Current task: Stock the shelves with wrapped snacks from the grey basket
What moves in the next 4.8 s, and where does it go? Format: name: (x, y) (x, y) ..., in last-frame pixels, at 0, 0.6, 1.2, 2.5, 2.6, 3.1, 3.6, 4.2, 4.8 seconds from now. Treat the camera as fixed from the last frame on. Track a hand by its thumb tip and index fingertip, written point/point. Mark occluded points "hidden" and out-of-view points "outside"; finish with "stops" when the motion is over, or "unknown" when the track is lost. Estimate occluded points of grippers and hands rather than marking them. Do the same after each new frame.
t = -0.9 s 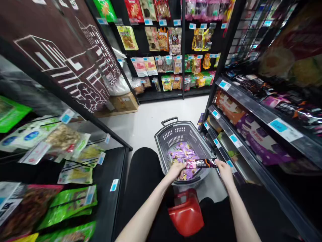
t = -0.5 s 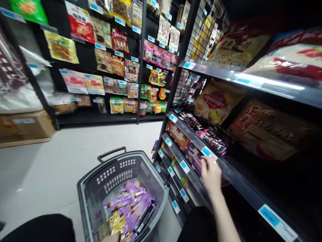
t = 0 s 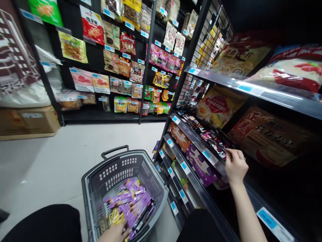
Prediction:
black and pink snack stick packs: (217, 146) (148, 219) outside (152, 227) (153, 230) (153, 233) (156, 231) (154, 216) (151, 218)
right hand: (227, 153)/(225, 151) (169, 220)/(167, 213) (149, 231)/(153, 220) (166, 214)/(164, 205) unknown

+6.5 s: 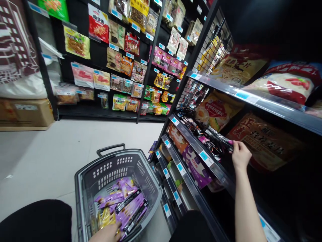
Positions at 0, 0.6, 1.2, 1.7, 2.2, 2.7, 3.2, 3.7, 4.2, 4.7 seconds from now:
black and pink snack stick packs: (220, 138) outside (138, 237) outside (153, 225) (149, 211) (150, 215) (148, 215) (147, 213) (148, 212)
left hand: (120, 232)/(121, 229) outside (142, 239)/(146, 227) outside (136, 240)/(143, 222) (132, 214)/(132, 217) (136, 217)/(122, 233) (133, 217)/(128, 229) (130, 217)/(128, 214) (128, 217)/(131, 209)
right hand: (233, 141)/(232, 143) (150, 215)/(148, 217) (146, 228)/(148, 218) (153, 212)/(153, 222) (169, 203)/(166, 201) (165, 209)/(162, 210) (167, 204)/(166, 212) (166, 207)/(166, 216) (164, 209)/(165, 200) (168, 204)/(166, 203)

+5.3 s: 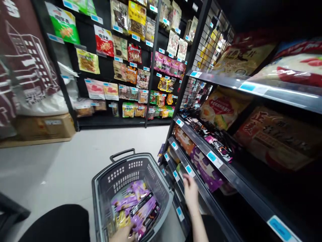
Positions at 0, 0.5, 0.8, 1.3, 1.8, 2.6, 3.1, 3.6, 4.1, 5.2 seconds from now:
black and pink snack stick packs: hidden (218, 147) (206, 167) (146, 225) (154, 232) outside (156, 231) (161, 234) (163, 233) (164, 232)
right hand: (187, 179)/(185, 176) (229, 154)/(230, 157) (216, 173)/(218, 171) (169, 226)/(170, 216) (164, 228)/(170, 213) (173, 214)/(174, 227) (159, 230)/(160, 220) (167, 217)/(164, 217) (166, 215)/(163, 216) (157, 227)/(160, 216)

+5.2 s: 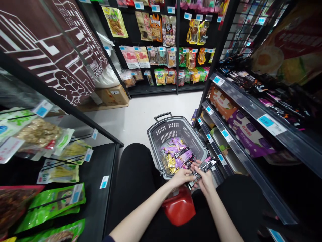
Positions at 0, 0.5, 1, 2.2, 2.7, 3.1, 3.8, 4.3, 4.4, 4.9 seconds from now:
black and pink snack stick packs: (202, 171) (203, 173) (199, 174) (194, 162) (180, 149) stops
black and pink snack stick packs: hidden hidden hidden hidden hidden (297, 95) (192, 166) (191, 168) (191, 170) (196, 174)
left hand: (198, 180)/(197, 180) (199, 184)/(196, 184) (193, 175)/(198, 187) (185, 172)/(183, 168) unknown
right hand: (195, 167)/(196, 160) (211, 157)/(207, 159) (220, 159)/(211, 159) (205, 157)/(206, 155) (266, 115)/(263, 114) (317, 100)/(311, 102) (200, 165)/(198, 162) (191, 165)/(191, 160) (188, 166)/(187, 163) (202, 157)/(198, 160)

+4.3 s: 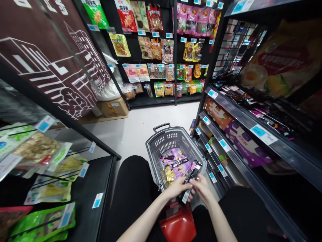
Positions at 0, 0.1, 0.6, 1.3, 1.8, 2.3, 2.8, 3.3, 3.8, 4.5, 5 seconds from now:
black and pink snack stick packs: (191, 181) (191, 183) (196, 187) (195, 185) (199, 185) (198, 185) hidden hidden hidden hidden hidden
black and pink snack stick packs: hidden hidden hidden hidden hidden hidden hidden (271, 116) (250, 137) (195, 184) (183, 200)
left hand: (194, 188)/(194, 187) (195, 190)/(194, 189) (198, 204)/(196, 200) (198, 199)/(195, 199) (197, 206)/(193, 202) (196, 208)/(192, 199) (172, 173)/(174, 170) (179, 176)/(181, 174) (183, 170)/(186, 174) (191, 194)/(193, 180) (192, 193)/(189, 197)
right hand: (191, 178)/(191, 172) (187, 179)/(186, 175) (201, 169)/(198, 172) (193, 174)/(193, 170) (204, 167)/(200, 169) (207, 168)/(203, 170) (212, 143)/(212, 141) (281, 124)/(281, 125) (268, 135)/(264, 140) (203, 181)/(202, 176) (192, 184)/(192, 185)

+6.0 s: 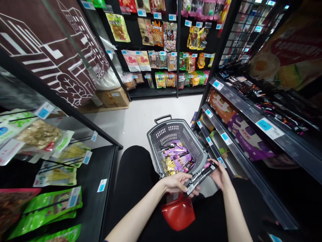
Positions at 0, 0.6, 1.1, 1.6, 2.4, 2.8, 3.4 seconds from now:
black and pink snack stick packs: (200, 177) (196, 176) (198, 177) (194, 165) (174, 150) stops
black and pink snack stick packs: hidden hidden hidden hidden (261, 102) (286, 114) (193, 171)
left hand: (188, 194)/(197, 185) (196, 186)/(199, 192) (196, 190)/(197, 188) unknown
right hand: (216, 163)/(207, 162) (198, 162)/(195, 163) (205, 159)/(202, 159) (194, 163)/(193, 163) (265, 108)/(262, 105) outside (198, 163)/(199, 161)

